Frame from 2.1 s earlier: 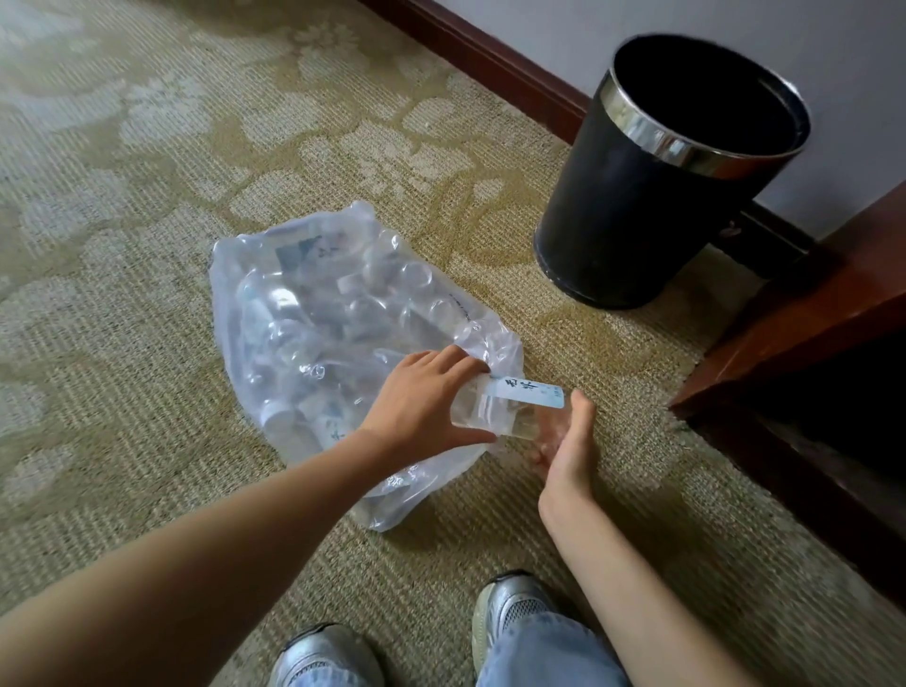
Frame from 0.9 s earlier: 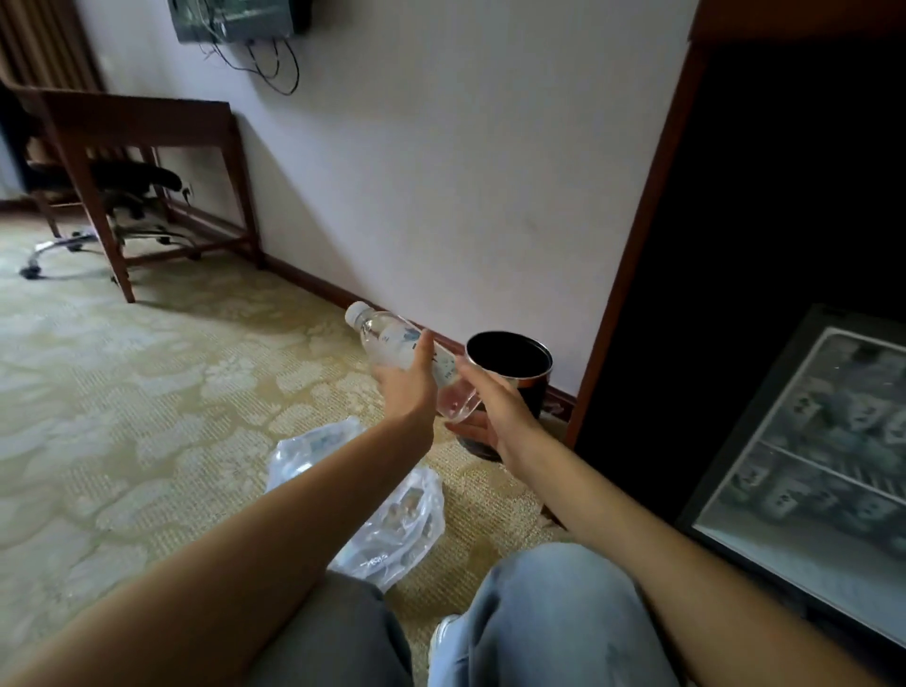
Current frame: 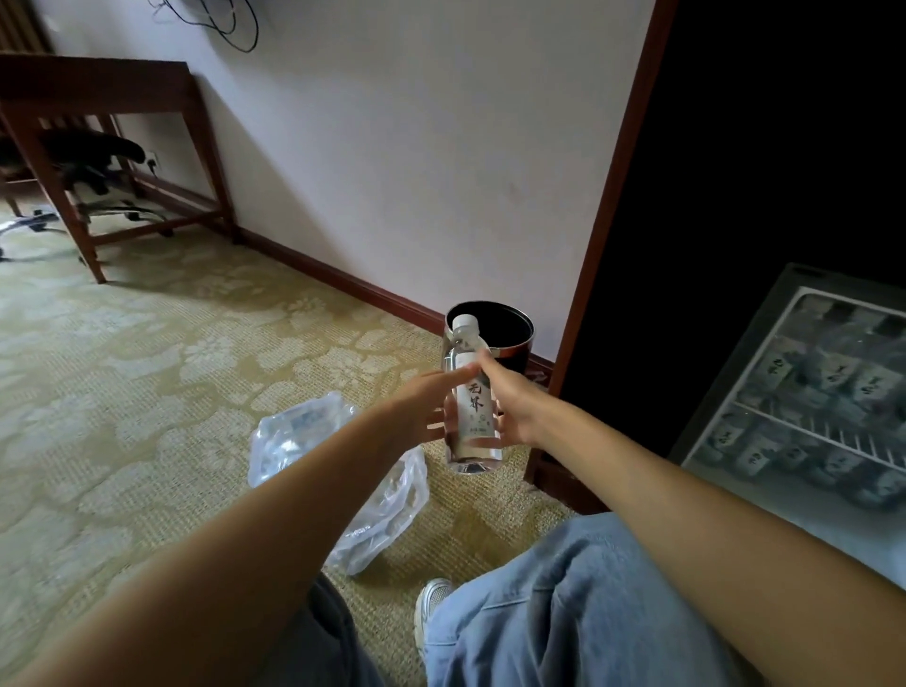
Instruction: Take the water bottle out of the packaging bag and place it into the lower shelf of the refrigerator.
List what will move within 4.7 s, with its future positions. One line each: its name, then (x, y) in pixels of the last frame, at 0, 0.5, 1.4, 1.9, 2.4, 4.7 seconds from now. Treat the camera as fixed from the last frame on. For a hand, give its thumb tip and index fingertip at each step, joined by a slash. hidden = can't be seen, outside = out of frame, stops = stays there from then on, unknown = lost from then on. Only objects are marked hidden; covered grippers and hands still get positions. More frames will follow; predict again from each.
clear water bottle with white cap: (471, 397) (473, 393) (868, 540) outside outside (806, 461)
left hand: (486, 368)/(481, 392) (478, 356)/(476, 382) (850, 503)/(849, 528) (900, 524)/(863, 505) outside/(905, 528) (772, 504)/(767, 494)
right hand: (476, 346)/(453, 391) (481, 347)/(455, 389) (825, 475)/(812, 517) (847, 469)/(823, 506) (895, 494)/outside (778, 465)/(797, 462)

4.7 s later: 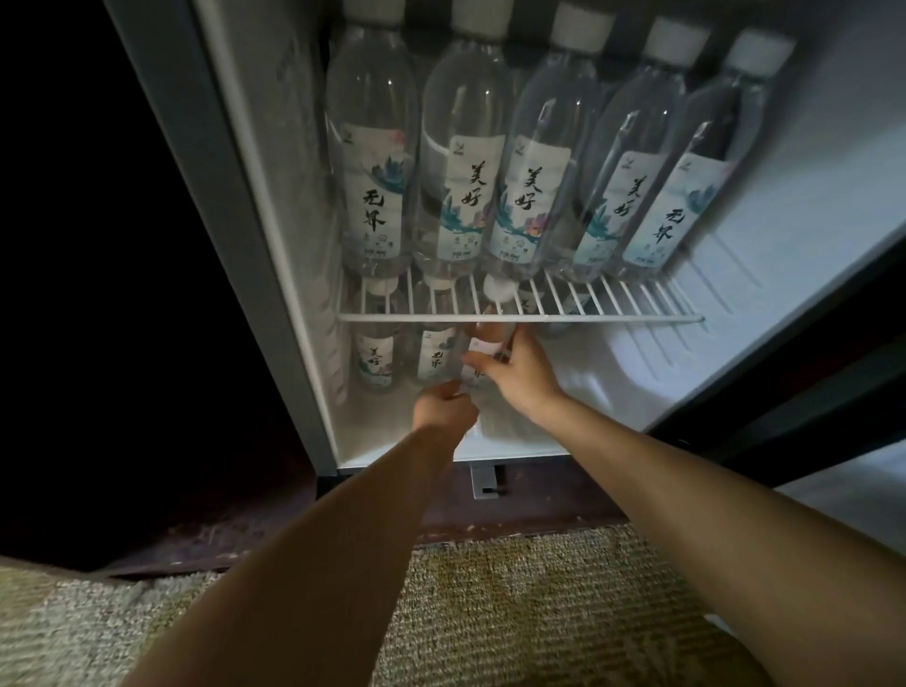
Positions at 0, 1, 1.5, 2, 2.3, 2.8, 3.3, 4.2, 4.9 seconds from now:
clear water bottle with white cap: (486, 344) (479, 346) (485, 351) (537, 409) (537, 409) (537, 409) (537, 409) hidden hidden
left hand: (471, 410)/(464, 389) (443, 373)/(431, 371) (445, 389)/(443, 385) (480, 422)/(476, 398) (528, 611)/(521, 556) unknown
right hand: (460, 354)/(480, 330) (462, 342)/(472, 319) (471, 361)/(488, 356) (514, 403)/(501, 407) (612, 611)/(548, 577) unknown

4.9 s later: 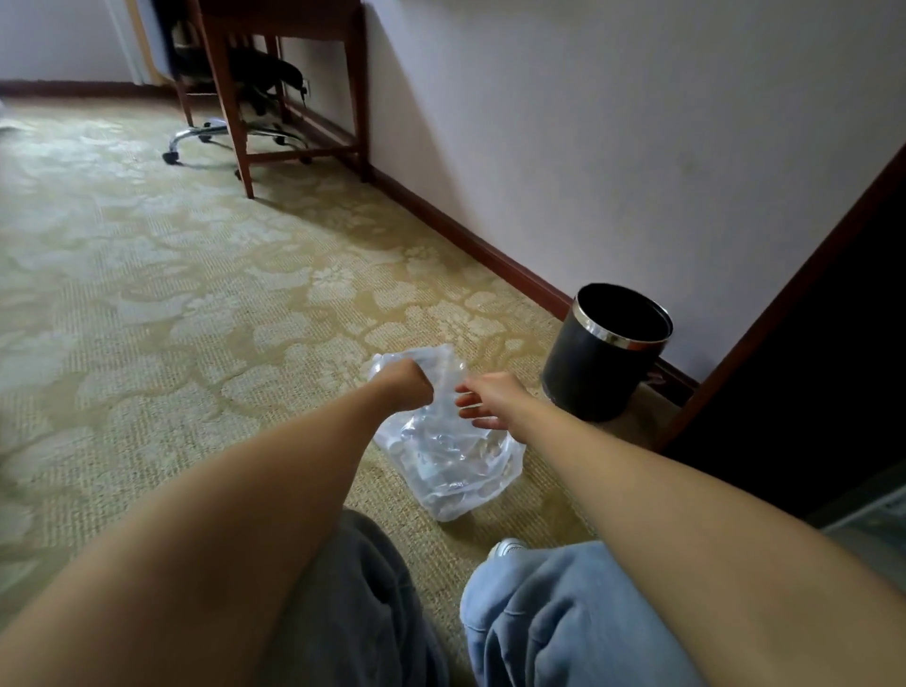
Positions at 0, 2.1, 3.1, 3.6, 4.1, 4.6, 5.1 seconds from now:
clear water bottle with white cap: hidden hidden (486, 452) (504, 447) (551, 383) (614, 303) (623, 332)
left hand: (421, 394)/(428, 394) (485, 446)/(495, 399) (476, 456)/(488, 431) (486, 454)/(479, 420) (554, 325)/(543, 345) (654, 255)/(625, 275) (617, 296)/(640, 340)
right hand: (464, 382)/(456, 393) (500, 409)/(497, 387) (473, 447)/(476, 452) (513, 435)/(510, 453) (573, 394)/(548, 390) (641, 264)/(589, 312) (654, 305)/(604, 333)

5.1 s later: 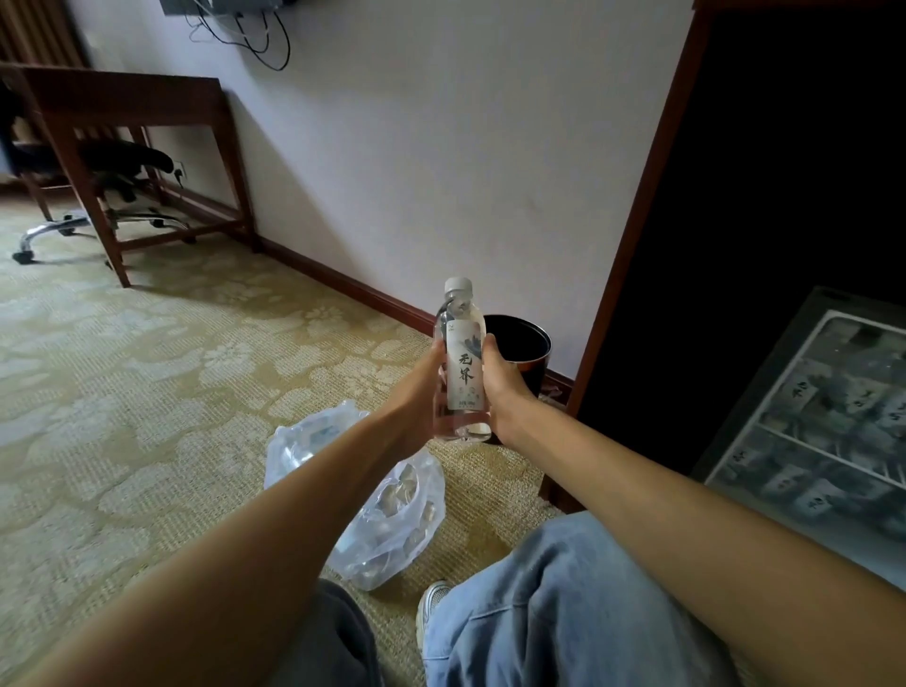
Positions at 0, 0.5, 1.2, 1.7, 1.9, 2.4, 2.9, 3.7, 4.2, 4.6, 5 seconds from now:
clear water bottle with white cap: (462, 363) (454, 395) (726, 460) outside outside outside (889, 532) (885, 507) (893, 515) stops
left hand: (445, 333)/(479, 367) (461, 366)/(469, 397) (717, 452)/(715, 460) outside/(891, 531) outside (899, 561)/(887, 523) (855, 554)/(854, 519) (842, 533)/(811, 519) (817, 553)/(824, 543) (816, 565)/(814, 552) (843, 490)/(846, 490)
right hand: (484, 334)/(447, 367) (453, 358)/(443, 384) (720, 434)/(690, 459) (856, 499)/(863, 524) (885, 508)/(899, 518) (877, 525)/(901, 532) (837, 534)/(872, 540) (835, 500)/(874, 505) (835, 556)/(865, 541) (826, 585)/(822, 589) (900, 508)/(885, 511)

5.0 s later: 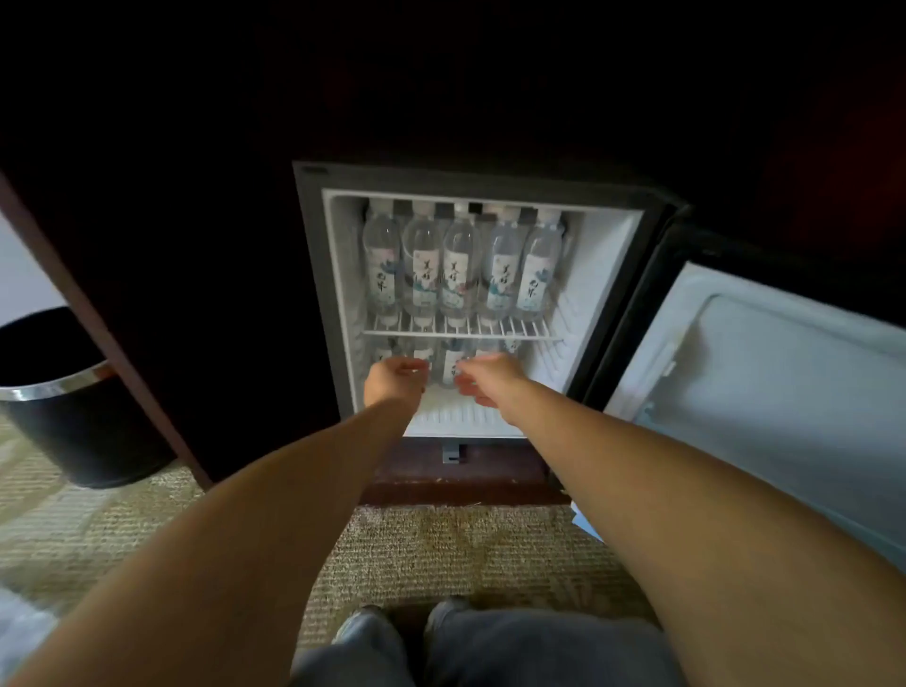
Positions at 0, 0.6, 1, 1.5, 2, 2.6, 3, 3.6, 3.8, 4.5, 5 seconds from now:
left hand: (422, 372)/(427, 369) (376, 369)/(387, 372) (283, 387)/(297, 395) outside outside outside outside outside outside outside outside
right hand: (459, 367)/(457, 372) (398, 372)/(395, 371) (318, 376)/(317, 383) outside outside outside outside outside outside outside outside

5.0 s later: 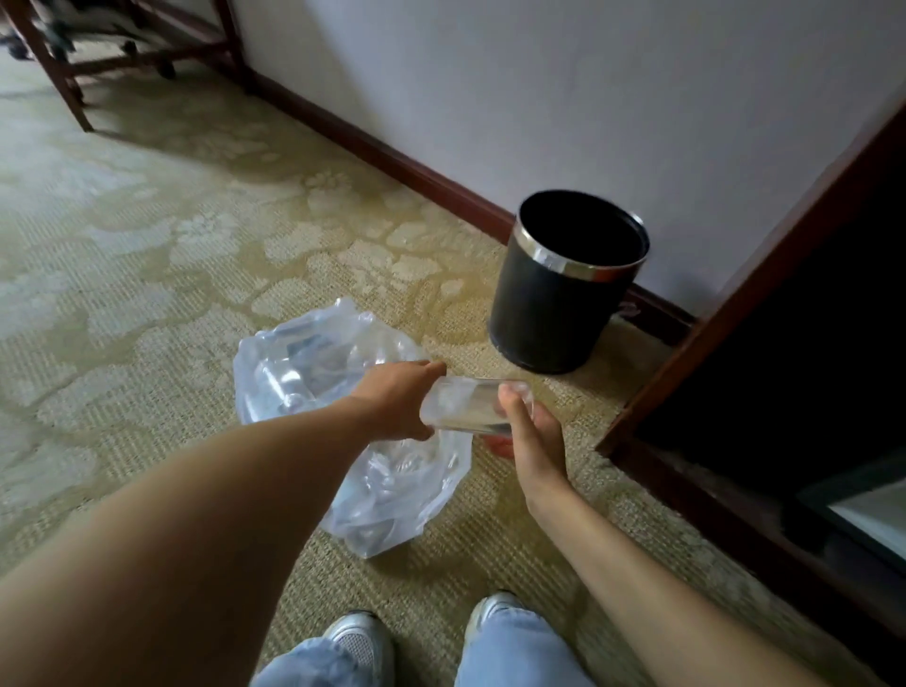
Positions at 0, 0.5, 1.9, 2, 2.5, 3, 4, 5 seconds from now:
clear water bottle with white cap: (467, 405) (518, 342) (768, 358) (859, 383) outside outside outside outside
left hand: (435, 425)/(446, 370) (475, 359)/(444, 238) (832, 351)/(758, 387) outside/(867, 422) outside outside outside outside
right hand: (502, 385)/(496, 396) (561, 250)/(490, 357) (829, 254)/(709, 346) outside/(767, 349) outside outside outside outside

